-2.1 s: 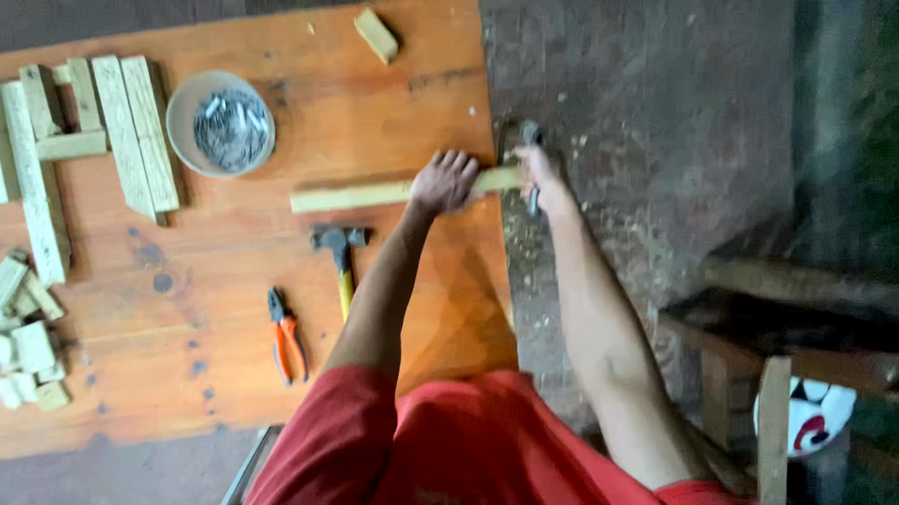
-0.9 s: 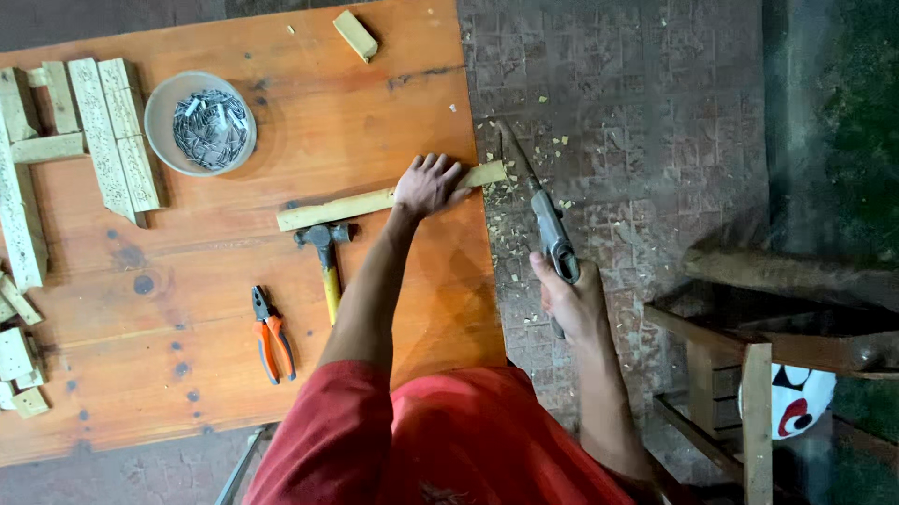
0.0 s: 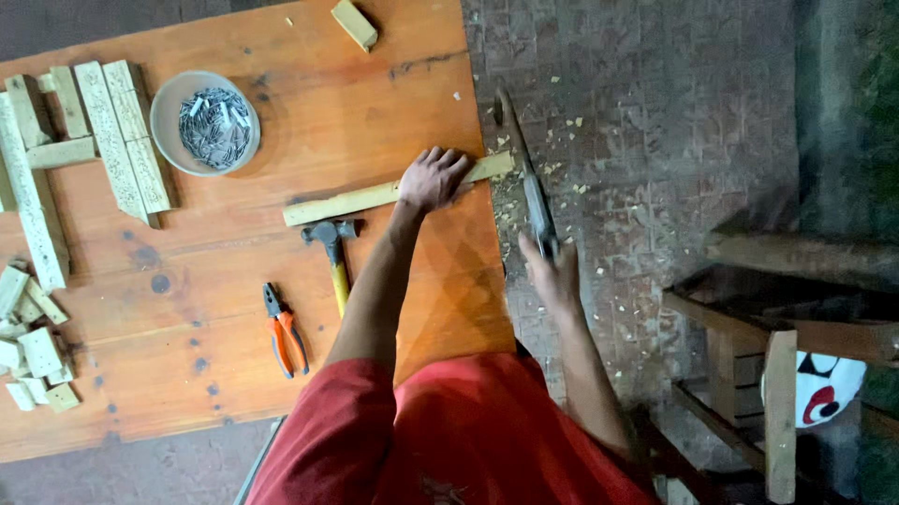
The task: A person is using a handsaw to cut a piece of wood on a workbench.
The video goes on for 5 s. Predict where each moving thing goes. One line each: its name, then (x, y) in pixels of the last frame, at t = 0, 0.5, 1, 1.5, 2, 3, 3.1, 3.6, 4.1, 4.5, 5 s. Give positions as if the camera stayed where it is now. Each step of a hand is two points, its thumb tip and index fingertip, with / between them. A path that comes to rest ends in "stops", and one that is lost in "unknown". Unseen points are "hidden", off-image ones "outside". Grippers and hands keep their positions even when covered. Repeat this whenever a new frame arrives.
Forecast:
hacksaw with grey handle: (532, 185) (520, 144) (531, 174) (547, 184) (514, 129) (526, 138) (523, 145) (543, 223) (529, 160) (542, 207) (533, 161)
right hand: (518, 237)/(532, 271) (505, 184)/(514, 204) (515, 218)/(524, 245) (533, 228)/(548, 263) (501, 157)/(507, 197) (542, 166)/(524, 209) (534, 173)/(518, 215) (563, 279)/(542, 322) (534, 191)/(519, 231) (565, 257)/(545, 299) (543, 190)/(524, 228)

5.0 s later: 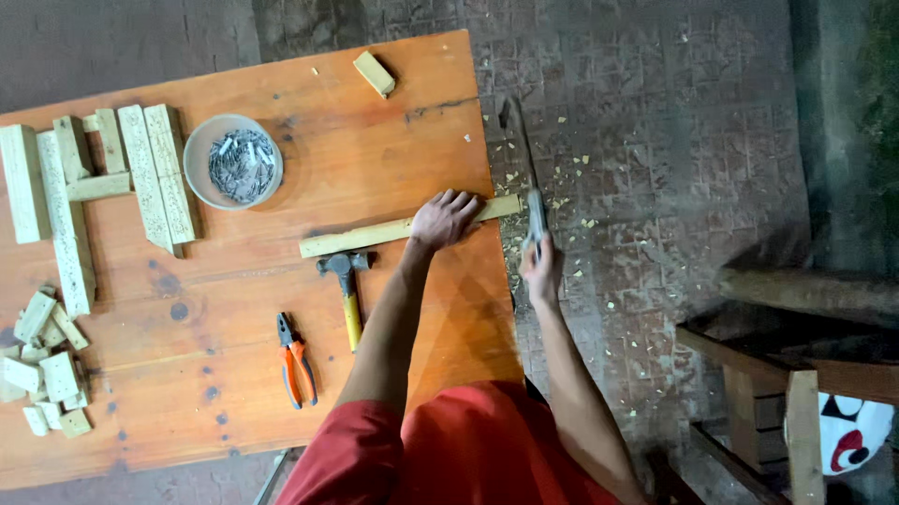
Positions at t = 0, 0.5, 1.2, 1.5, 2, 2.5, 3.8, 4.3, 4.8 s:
hacksaw with grey handle: (535, 201) (544, 237) (554, 277) (546, 235) (552, 257) (528, 185) (550, 251) (532, 204) (532, 203)
right hand: (545, 228)/(527, 264) (561, 277)/(537, 308) (581, 344)/(560, 376) (567, 274)/(545, 308) (573, 318)/(552, 353) (545, 215)/(526, 253) (575, 305)/(552, 341) (537, 240)/(529, 275) (547, 239)/(532, 275)

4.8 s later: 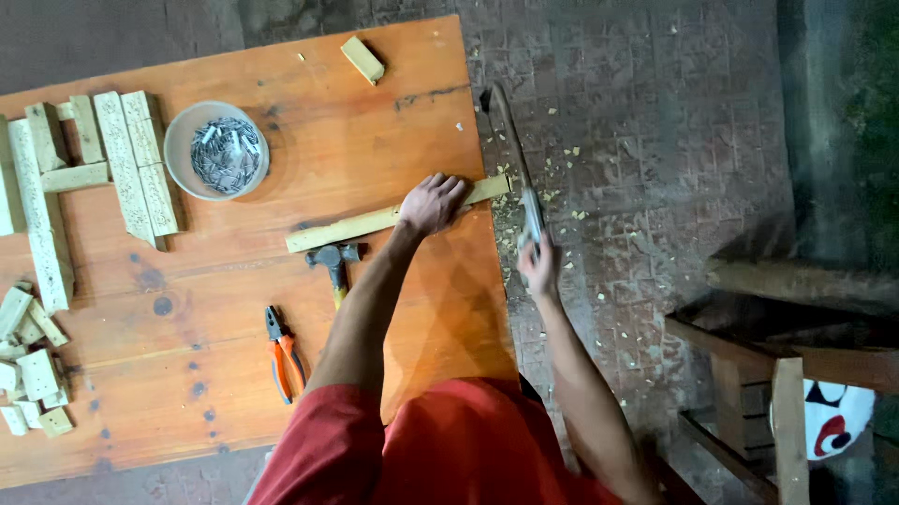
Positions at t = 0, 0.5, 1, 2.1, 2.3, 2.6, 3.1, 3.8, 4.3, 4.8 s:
hacksaw with grey handle: (528, 194) (533, 249) (567, 216) (548, 216) (545, 194) (527, 140) (552, 215) (551, 220) (533, 163) (551, 199)
left hand: (472, 208)/(458, 194) (466, 207)/(460, 182) (484, 219)/(477, 191) (471, 210)/(464, 183) (468, 209)/(465, 183) (469, 208)/(465, 183) (468, 208)/(466, 184) (467, 208)/(464, 184) (469, 208)/(463, 183) (465, 199)/(460, 178)
right hand: (543, 230)/(528, 266) (547, 270)/(532, 307) (591, 263)/(565, 301) (566, 263)/(544, 304) (562, 232)/(543, 273) (539, 171)/(521, 209) (571, 257)/(546, 291) (574, 272)/(550, 316) (531, 216)/(524, 218) (580, 241)/(560, 294)

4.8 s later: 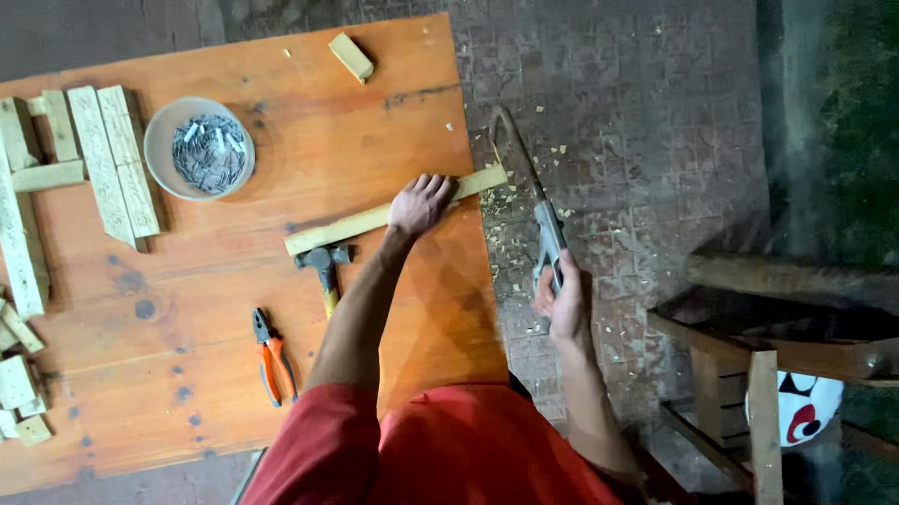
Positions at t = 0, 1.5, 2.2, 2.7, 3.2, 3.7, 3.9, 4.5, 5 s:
hacksaw with grey handle: (544, 208) (533, 176) (544, 184) (519, 148) (538, 190) (523, 153) (539, 212) (520, 150) (532, 184)
right hand: (572, 249)/(553, 301) (564, 198)/(543, 258) (539, 222)/(539, 250) (509, 182)/(510, 202) (525, 231)/(530, 260) (512, 194)/(518, 212) (528, 266)/(529, 289) (508, 191)/(512, 216) (521, 232)/(524, 248)

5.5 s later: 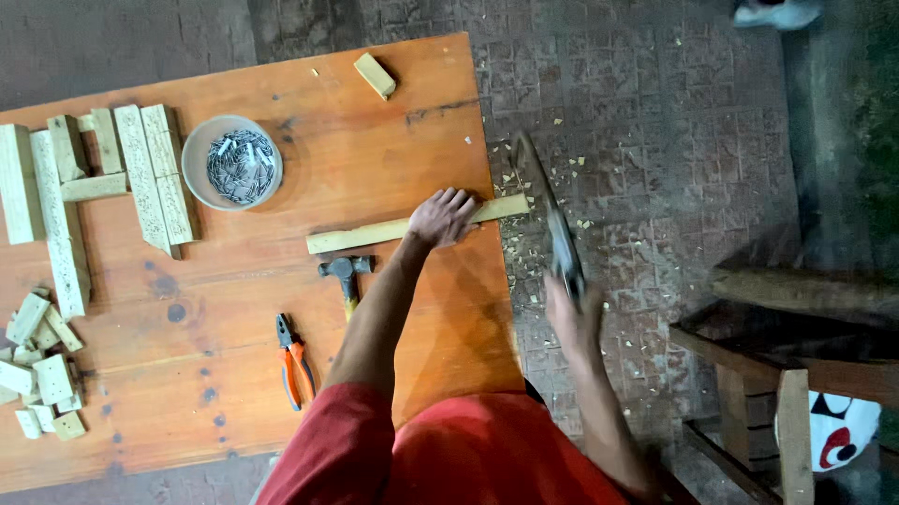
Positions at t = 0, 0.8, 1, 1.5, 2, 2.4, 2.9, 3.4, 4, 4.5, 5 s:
hacksaw with grey handle: (556, 224) (544, 209) (553, 228) (544, 185) (536, 183) (539, 178) (551, 206) (535, 161) (542, 170) (552, 192) (533, 155)
left hand: (472, 229)/(471, 204) (479, 228)/(483, 191) (480, 224)/(484, 189) (478, 221)/(482, 190) (480, 222)/(479, 192) (479, 223)/(482, 192) (480, 225)/(481, 195) stops
right hand: (543, 277)/(547, 303) (531, 258)/(535, 286) (538, 277)/(543, 315) (533, 228)/(534, 254) (523, 226)/(528, 252) (532, 219)/(536, 240) (543, 247)/(546, 285) (524, 202)/(524, 212) (531, 203)/(534, 233) (542, 230)/(543, 264) (521, 172)/(524, 198)

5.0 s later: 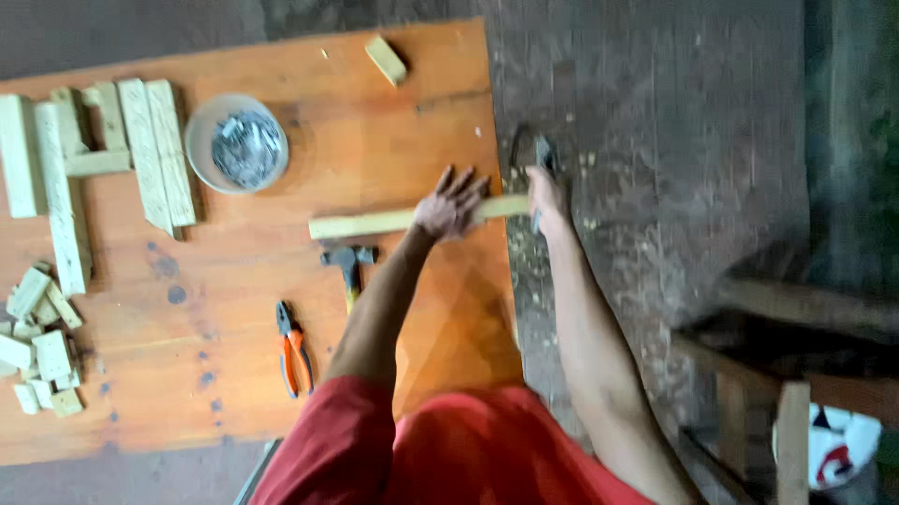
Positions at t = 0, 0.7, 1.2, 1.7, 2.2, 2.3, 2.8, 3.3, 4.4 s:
hacksaw with grey handle: (542, 151) (550, 164) (568, 224) (542, 153) (541, 155) (547, 153) (543, 156) (551, 154) (550, 159)
left hand: (477, 219)/(483, 193) (486, 220)/(488, 191) (485, 219)/(486, 190) (485, 220)/(489, 189) (492, 223)/(491, 183) (492, 223)/(487, 179) (479, 185)/(458, 153) (471, 179)/(457, 154) (486, 219)/(461, 205)
right hand: (530, 169)/(531, 195) (535, 198)/(538, 220) (552, 275)/(552, 307) (531, 172)/(534, 194) (532, 192)/(533, 218) (537, 191)/(535, 213) (532, 199)/(531, 227) (536, 198)/(539, 225) (539, 200)/(543, 221)

